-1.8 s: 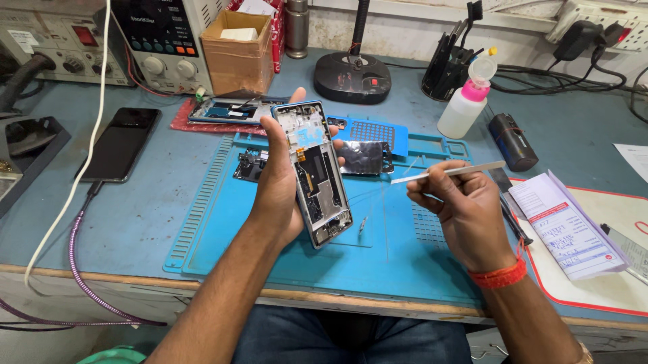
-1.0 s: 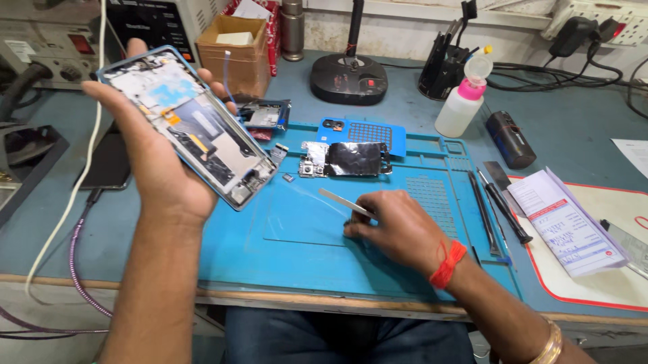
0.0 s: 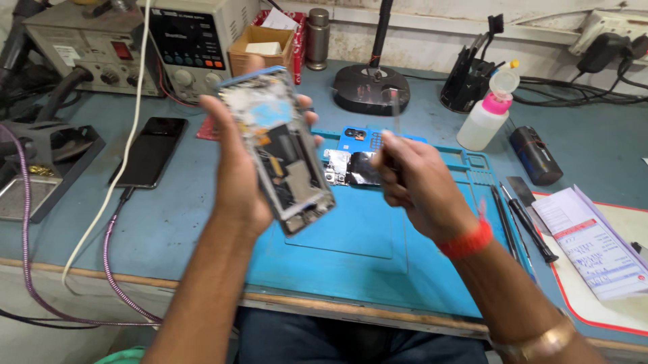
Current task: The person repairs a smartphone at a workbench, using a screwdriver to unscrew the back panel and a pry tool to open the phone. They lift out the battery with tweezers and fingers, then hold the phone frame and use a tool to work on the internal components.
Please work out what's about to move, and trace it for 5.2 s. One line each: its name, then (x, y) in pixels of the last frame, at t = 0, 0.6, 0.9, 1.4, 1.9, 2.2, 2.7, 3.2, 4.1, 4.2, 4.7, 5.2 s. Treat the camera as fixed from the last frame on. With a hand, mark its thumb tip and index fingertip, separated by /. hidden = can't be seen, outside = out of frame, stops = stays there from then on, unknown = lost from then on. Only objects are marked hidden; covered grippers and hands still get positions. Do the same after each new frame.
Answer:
opened smartphone frame: (275, 150) (325, 175) (325, 178) (327, 186) (257, 145) (209, 136) (205, 134) (209, 136) (256, 149) (281, 159) (358, 202) (348, 216)
metal tweezers: (396, 126) (389, 194) (386, 229) (367, 229) (358, 181) (316, 175) (299, 177) (295, 179) (345, 146) (380, 150) (467, 205) (395, 256)
small black circuit board: (300, 201) (351, 232) hidden hidden hidden (267, 183) (264, 182) (267, 183) (332, 226) (340, 231) (377, 256) hidden
left hand: (197, 101)/(268, 66) (259, 117)/(314, 86) (266, 122)/(314, 90) (276, 126)/(315, 106) (194, 95)/(244, 71) (118, 88)/(165, 52) (108, 90)/(158, 50) (112, 91)/(164, 52) (175, 103)/(231, 65) (207, 109)/(264, 75) (305, 138)/(351, 119) (309, 154)/(340, 143)
right hand: (390, 134)/(383, 167) (418, 208)/(402, 235) (355, 247)/(355, 217) (356, 239)/(360, 229) (358, 198)/(363, 192) (314, 189)/(318, 181) (301, 188)/(301, 181) (293, 189)/(295, 185) (332, 166)/(340, 174) (357, 171)/(364, 182) (469, 201)/(436, 227) (383, 273)/(386, 258)

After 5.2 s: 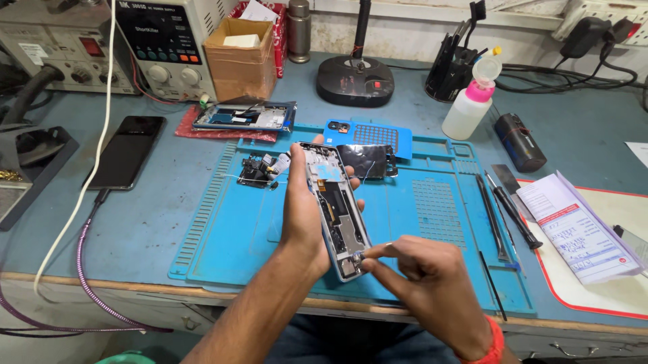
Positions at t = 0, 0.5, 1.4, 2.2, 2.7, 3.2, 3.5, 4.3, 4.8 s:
opened smartphone frame: (335, 210) (337, 213) (339, 204) (355, 210) (351, 207) (359, 213) (362, 217) (346, 203) (346, 211)
metal tweezers: (383, 249) (375, 262) (405, 234) (439, 186) (450, 202) (465, 183) (460, 184) (464, 208) (479, 170)
thin black antenna cable: hidden hidden hidden hidden hidden hidden hidden (377, 238) (393, 214)
left hand: (292, 148)/(325, 136) (303, 152)/(328, 141) (288, 139)/(328, 115) (308, 142)/(356, 116) (309, 142)/(353, 114) (329, 149)/(369, 125) (338, 153)/(377, 129) (317, 151)/(345, 121) (310, 150)/(347, 129)
right hand: (371, 266)/(374, 251) (362, 270)/(358, 257) (364, 257)/(363, 251) (389, 209)/(387, 203) (412, 219)/(401, 222) (456, 185)/(443, 177) (436, 188)/(437, 175) (452, 217)/(457, 204) (478, 174)/(481, 167)

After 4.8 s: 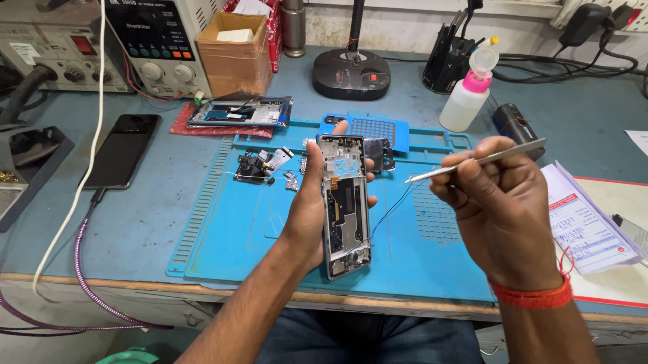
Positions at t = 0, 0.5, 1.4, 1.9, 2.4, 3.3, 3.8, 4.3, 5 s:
opened smartphone frame: (344, 205) (339, 204) (339, 193) (345, 195) (355, 201) (333, 192) (334, 191) (322, 185) (251, 148)
metal tweezers: (476, 162) (501, 161) (456, 253) (442, 250) (406, 216) (405, 212) (373, 249) (382, 247) (430, 181)
thin black antenna cable: (391, 207) (388, 159) (391, 188) (391, 188) hidden hidden hidden hidden hidden
small black circuit board: (355, 258) (358, 256) (363, 257) (362, 260) (358, 263) (347, 246) (346, 246) (354, 243) (386, 205)
left hand: (306, 144)/(343, 123) (290, 143)/(333, 123) (271, 135)/(330, 93) (291, 141)/(344, 96) (308, 147)/(360, 111) (303, 140)/(320, 110) (307, 143)/(324, 110) (280, 135)/(303, 99) (174, 109)/(221, 74)
right hand: (476, 165)/(478, 158) (502, 156)/(495, 149) (431, 252)/(434, 242) (413, 250)/(420, 239) (397, 216)/(391, 218) (378, 237)/(374, 223) (362, 259)/(356, 247) (368, 252)/(368, 242) (398, 205)/(395, 206)

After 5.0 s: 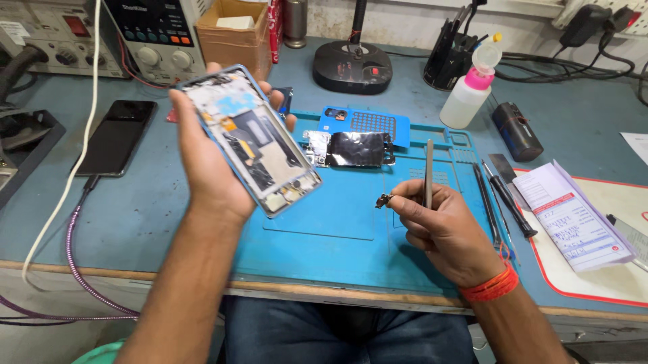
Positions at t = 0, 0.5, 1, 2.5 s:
opened smartphone frame: (249, 140) (197, 118) (211, 124) (332, 199)
metal tweezers: (428, 177) (354, 120) hidden (456, 297)
small black circuit board: (384, 200) (332, 157) hidden hidden
left hand: (171, 96)/(220, 62) (81, 79)/(137, 31) (100, 80)/(157, 31) (262, 152)/(333, 133)
right hand: (396, 201)/(393, 201) (335, 154)/(335, 151) (286, 178)/(285, 164) (428, 289)/(432, 273)

